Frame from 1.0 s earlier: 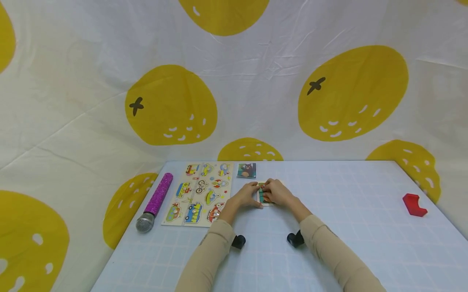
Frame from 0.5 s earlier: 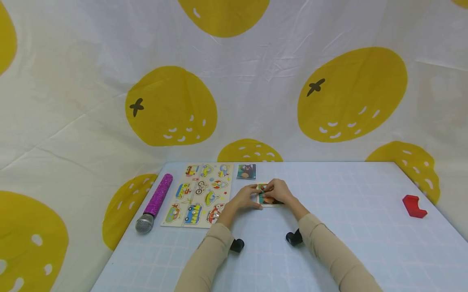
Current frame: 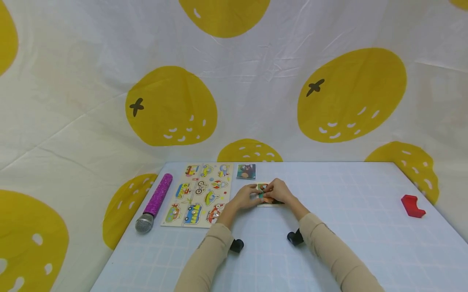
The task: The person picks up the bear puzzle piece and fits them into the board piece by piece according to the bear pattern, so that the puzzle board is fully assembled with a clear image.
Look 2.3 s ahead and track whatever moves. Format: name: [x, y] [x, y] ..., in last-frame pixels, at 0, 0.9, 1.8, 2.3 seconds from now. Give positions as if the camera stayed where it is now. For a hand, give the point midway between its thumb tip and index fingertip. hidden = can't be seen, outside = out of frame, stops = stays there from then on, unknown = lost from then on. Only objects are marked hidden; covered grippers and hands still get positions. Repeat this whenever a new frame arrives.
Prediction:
right hand: [264, 195] [266, 194] [274, 188] [276, 188]

